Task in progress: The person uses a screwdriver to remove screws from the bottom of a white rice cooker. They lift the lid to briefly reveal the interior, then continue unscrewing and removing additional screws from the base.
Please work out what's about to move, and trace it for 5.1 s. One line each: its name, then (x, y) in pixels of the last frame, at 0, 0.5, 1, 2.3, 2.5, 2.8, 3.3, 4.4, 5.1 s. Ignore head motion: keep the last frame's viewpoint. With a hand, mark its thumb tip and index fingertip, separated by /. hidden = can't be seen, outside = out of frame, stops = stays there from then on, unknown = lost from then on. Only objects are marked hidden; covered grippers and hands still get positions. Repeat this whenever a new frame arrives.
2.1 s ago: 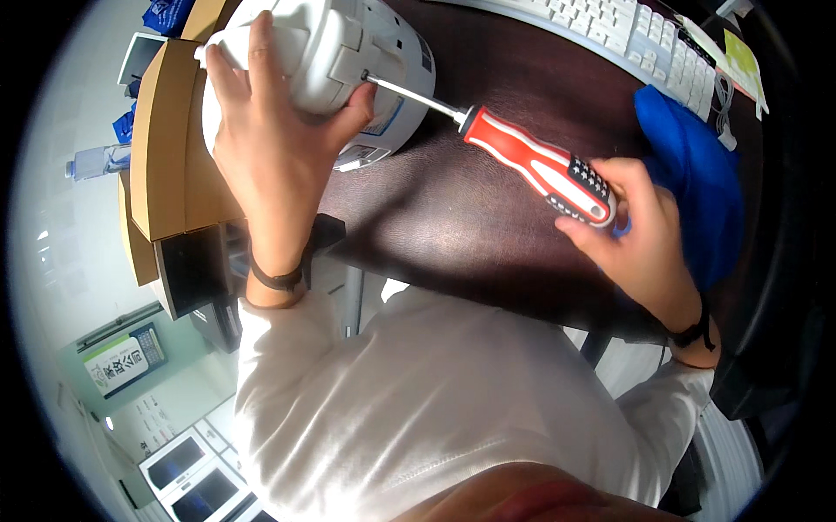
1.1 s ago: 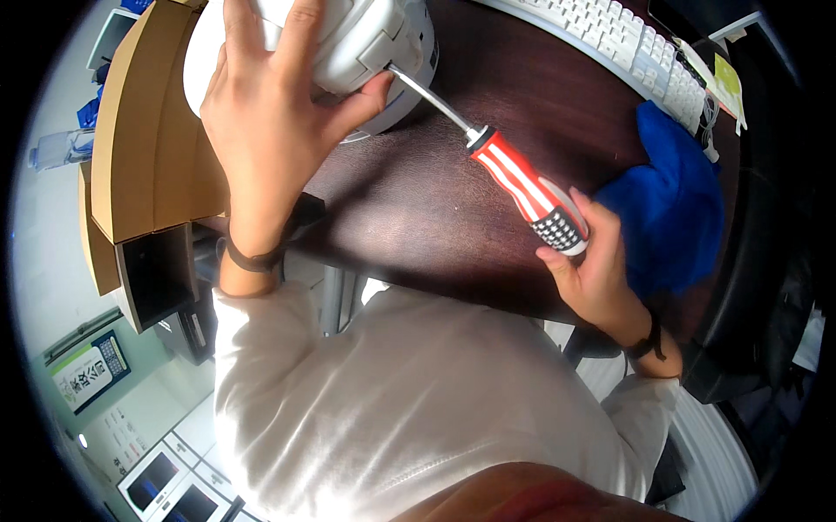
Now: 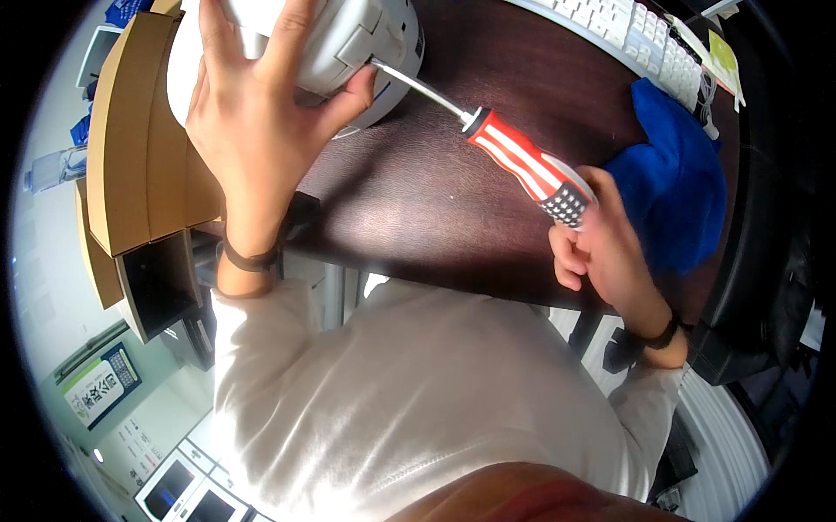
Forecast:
screwdriver with stars-and-stripes handle: (502, 144) (498, 145) (497, 143) (489, 141) (487, 145) (484, 147) (493, 144) (490, 146) (494, 136)
white rice cooker: (298, 47) (303, 47) (311, 45) (315, 47) (315, 47) (311, 48) (312, 47) (313, 48) (328, 49)
left hand: (370, 60)/outside (376, 63)/outside (370, 60)/outside (402, 40)/outside (397, 34)/outside (393, 35)/outside (401, 27)/outside (403, 32)/outside (387, 40)/outside
right hand: (570, 216)/(565, 186) (574, 200)/(547, 206) (585, 203)/(569, 223) (533, 216)/(565, 166) (522, 226)/(554, 166) (548, 204)/(514, 217) (528, 239)/(561, 172) (523, 225)/(555, 190) (566, 193)/(531, 174)

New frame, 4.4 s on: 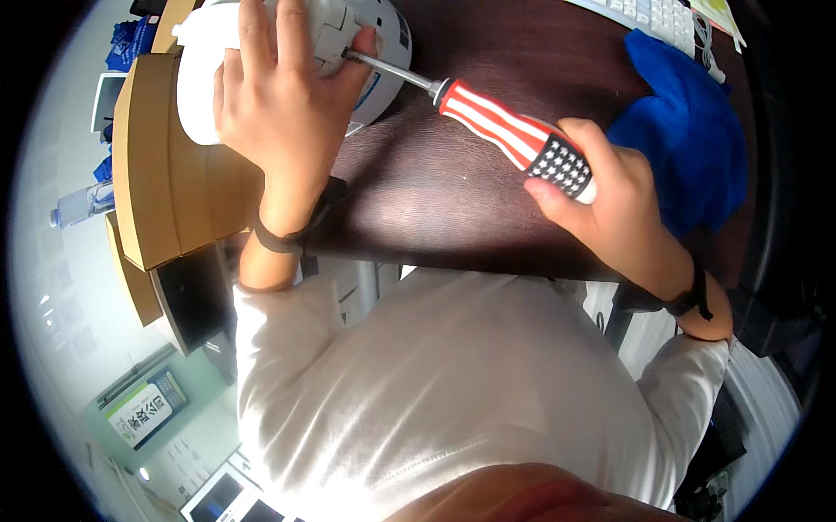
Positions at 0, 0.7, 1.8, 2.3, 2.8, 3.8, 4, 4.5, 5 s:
screwdriver with stars-and-stripes handle: (477, 114) (475, 101) (471, 106) (477, 100) (499, 104) (461, 117) (448, 115) (453, 105) (464, 104)
left hand: (374, 26)/outside (362, 37)/outside (364, 34)/outside (365, 32)/outside (357, 36)/outside (349, 41)/outside (341, 41)/outside (344, 37)/outside (375, 31)/outside
right hand: (524, 187)/(553, 147) (558, 144)/(526, 135) (529, 189)/(552, 126) (574, 121)/(572, 187) (586, 140)/(558, 168) (520, 204)/(544, 132) (523, 207)/(544, 126) (541, 134)/(518, 163) (524, 191)/(551, 122)

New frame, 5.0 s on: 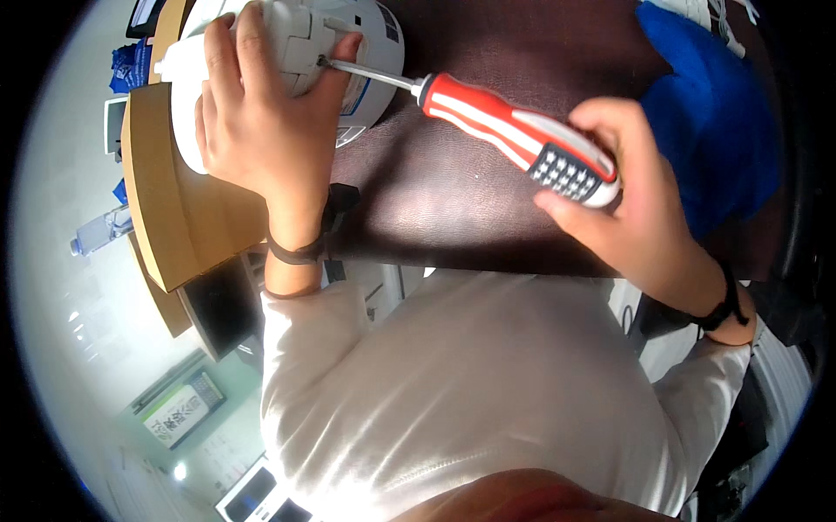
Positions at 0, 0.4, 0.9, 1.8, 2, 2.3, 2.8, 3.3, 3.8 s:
screwdriver with stars-and-stripes handle: (464, 108) (478, 101) (490, 77) (492, 87) (503, 73) (505, 68) (508, 62) (494, 60) (498, 63)
white rice cooker: (287, 74) (274, 67) (259, 65) (255, 63) (255, 66) (247, 70) (246, 90) stops
left hand: (360, 36)/(269, 6) (354, 30)/outside (337, 28)/outside (333, 36)/(256, 4) (336, 36)/outside (328, 50)/outside (441, 112)/(469, 97) (464, 60)/(529, 56) (407, 150)/(419, 128)
right hand: (536, 202)/(563, 121) (551, 177)/(566, 141) (590, 123)/(577, 107) (554, 168)/(585, 93) (574, 119)/(578, 106) (591, 61)/(572, 134) (596, 55)/(584, 124) (560, 136)/(579, 75) (565, 136)/(587, 94)

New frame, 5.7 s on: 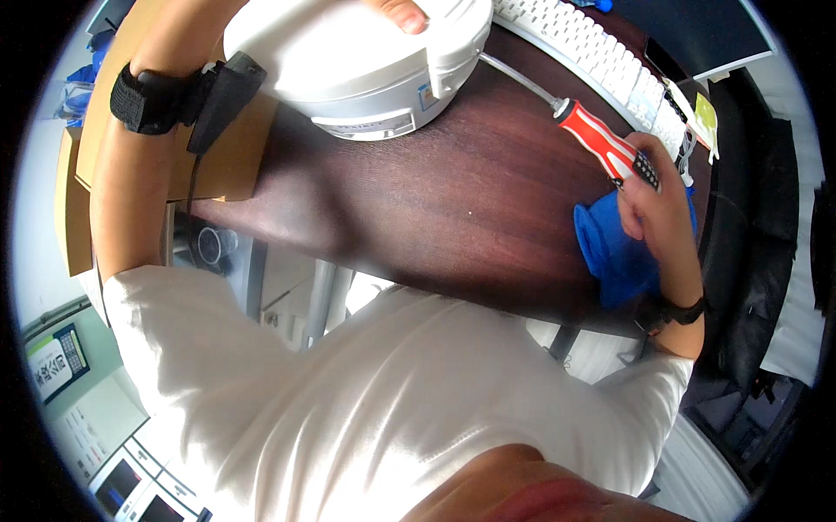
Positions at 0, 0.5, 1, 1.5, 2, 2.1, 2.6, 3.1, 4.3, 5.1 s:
screwdriver with stars-and-stripes handle: (584, 128) (575, 124) (571, 124) (581, 107) (575, 118) (575, 117) (564, 132) (563, 131) (559, 120) (581, 119)
white rice cooker: (362, 44) (358, 45) (361, 34) (366, 32) (372, 33) (370, 34) (361, 38) (378, 30) (372, 33) (373, 36)
left hand: (423, 37)/outside (399, 30)/outside (381, 39)/outside (383, 44)/outside (395, 43)/outside (391, 44)/outside (369, 37)/outside (441, 62)/outside (443, 52)/outside (456, 52)/outside
right hand: (624, 170)/(619, 151) (636, 145)/(605, 182) (603, 187)/(625, 144) (641, 126)/(608, 169) (611, 182)/(638, 146) (611, 181)/(633, 149) (620, 150)/(603, 210) (615, 157)/(590, 187) (607, 159)/(587, 157) (611, 158)/(633, 132)

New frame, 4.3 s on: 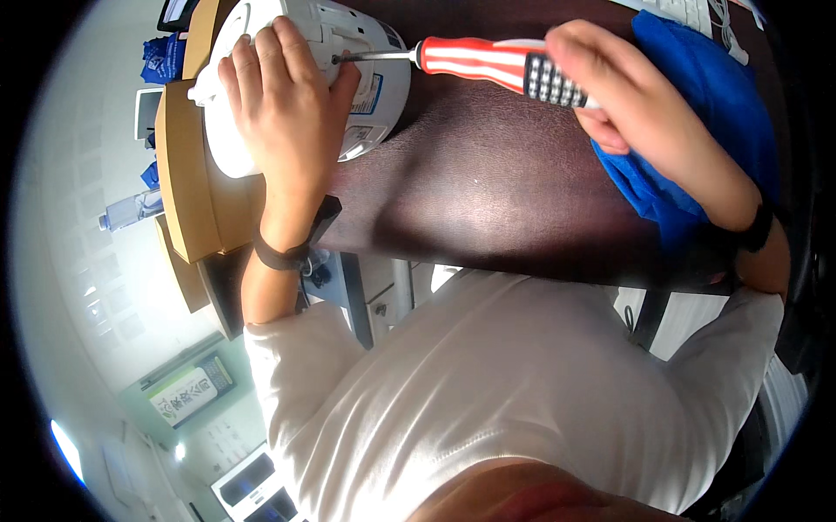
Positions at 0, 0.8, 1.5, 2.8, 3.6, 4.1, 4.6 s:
screwdriver with stars-and-stripes handle: (465, 59) (464, 48) (464, 43) (469, 42) (474, 44) (488, 52) (488, 51)
left hand: (348, 61)/(292, 19) (352, 57)/(298, 15) (352, 57)/(299, 15) (368, 68)/(325, 24) (465, 39)/(529, 49) (491, 45)/(547, 80) (491, 43)/(543, 65)
right hand: (549, 70)/(546, 77) (542, 68)/(554, 15) (592, 107)/(577, 68) (575, 81)/(570, 18) (576, 42)/(567, 45) (576, 59)/(569, 67) (586, 72)/(582, 50)

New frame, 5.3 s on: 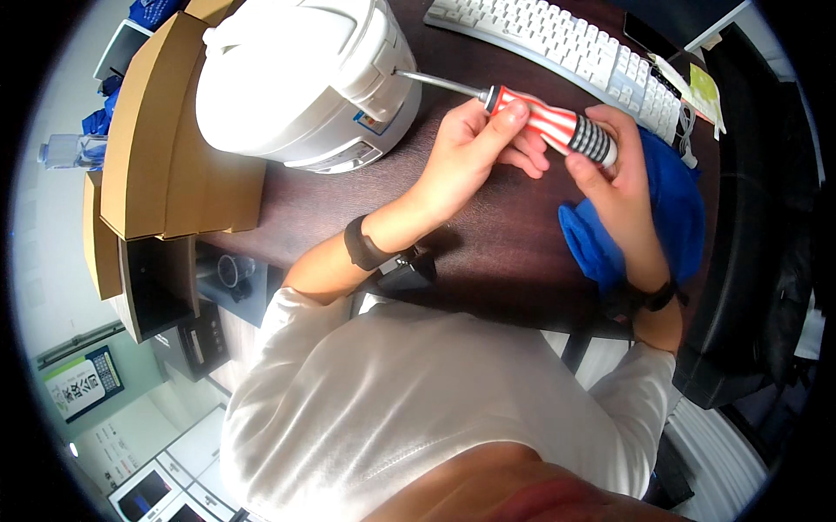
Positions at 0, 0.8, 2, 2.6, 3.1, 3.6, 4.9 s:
screwdriver with stars-and-stripes handle: (516, 108) (517, 112) (519, 106) (514, 117) (507, 130) (517, 118) (523, 106)
left hand: (514, 100)/(541, 123) (509, 101)/(541, 105) (290, 24)/outside (320, 24)/(303, 9) (325, 21)/(307, 8) (329, 26)/(309, 9) (332, 24)/(310, 7)
right hand: (579, 147)/(583, 115) (614, 125)/(570, 135) (615, 117)/(571, 118) (567, 160)/(580, 117) (581, 120)/(540, 140) (570, 148)/(584, 123) (587, 137)/(613, 100)

